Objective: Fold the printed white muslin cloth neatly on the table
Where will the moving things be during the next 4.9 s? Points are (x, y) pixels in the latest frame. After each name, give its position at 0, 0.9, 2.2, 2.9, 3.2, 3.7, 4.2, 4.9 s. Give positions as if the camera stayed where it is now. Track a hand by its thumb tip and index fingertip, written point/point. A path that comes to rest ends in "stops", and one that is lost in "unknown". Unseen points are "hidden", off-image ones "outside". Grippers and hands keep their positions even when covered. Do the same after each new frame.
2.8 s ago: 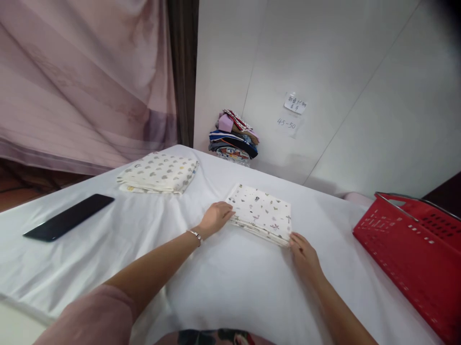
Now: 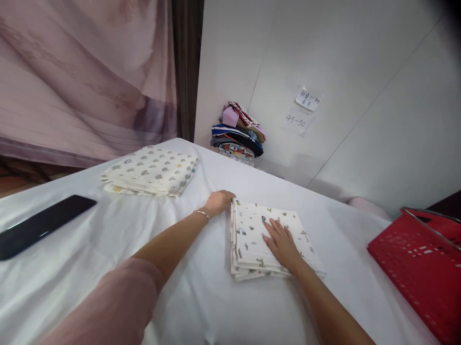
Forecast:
white muslin cloth with small animal and plant print: (272, 240) (272, 239) (265, 239) (266, 237) (269, 238) (270, 245) (263, 242) (257, 239)
left hand: (229, 201)/(236, 202) (231, 204)/(238, 203) (248, 227)/(248, 215) (258, 253)/(259, 236) (248, 241)/(246, 226) (239, 239)/(230, 220) (236, 217)/(230, 199) (229, 209)/(223, 195)

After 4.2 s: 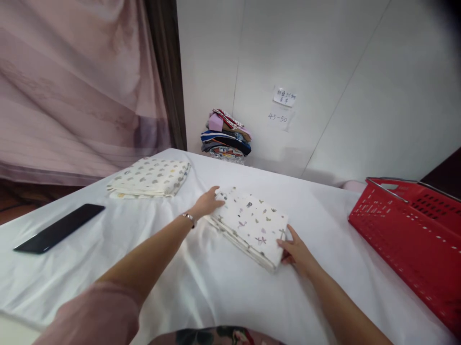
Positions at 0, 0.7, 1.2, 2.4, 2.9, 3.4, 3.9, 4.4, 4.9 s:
left hand: (224, 206)/(218, 193) (217, 201)/(212, 190) (208, 199)/(205, 198) (212, 212)/(212, 215) stops
right hand: (279, 239)/(289, 226) (275, 218)/(277, 206) (265, 220)/(262, 213) (225, 220)/(222, 224) (225, 219)/(224, 222) (222, 219)/(222, 219) stops

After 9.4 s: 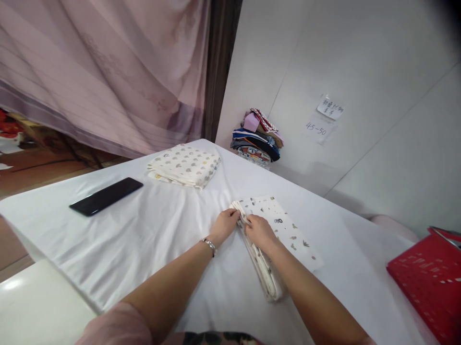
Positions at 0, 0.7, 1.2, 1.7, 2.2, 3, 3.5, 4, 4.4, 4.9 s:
left hand: (238, 213)/(239, 221) (240, 210)/(238, 221) (239, 213)/(238, 221) (239, 214)/(237, 221) (240, 210)/(239, 220) (240, 212)/(236, 218) (241, 206)/(239, 213) (238, 205)/(235, 212) stops
right hand: (249, 224)/(247, 226) (244, 215)/(244, 218) (246, 215)/(244, 218) (245, 213)/(243, 215) (245, 218)/(241, 217) (266, 272)/(260, 261) (273, 288)/(260, 267) (274, 299)/(262, 278) (280, 290)/(266, 278) (279, 301)/(267, 281)

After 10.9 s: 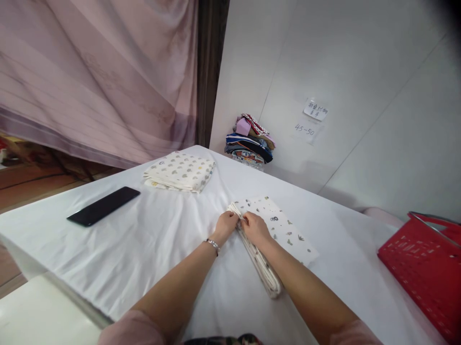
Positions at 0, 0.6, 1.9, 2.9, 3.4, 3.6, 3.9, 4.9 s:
white muslin cloth with small animal and plant print: (273, 240) (273, 240) (276, 250) (274, 250) (284, 255) stops
left hand: (236, 218)/(236, 222) (237, 215)/(236, 222) (228, 240)/(227, 241) (245, 223)/(239, 214) (251, 244)/(246, 241) (249, 223)/(244, 217) (253, 214)/(247, 220) (254, 211)/(250, 219)
right hand: (243, 221)/(242, 223) (245, 233)/(243, 233) (318, 323)/(302, 303) (314, 262)/(319, 248) (318, 246)/(314, 232) (297, 237)/(296, 222) (260, 250)/(259, 233) (271, 227)/(273, 216)

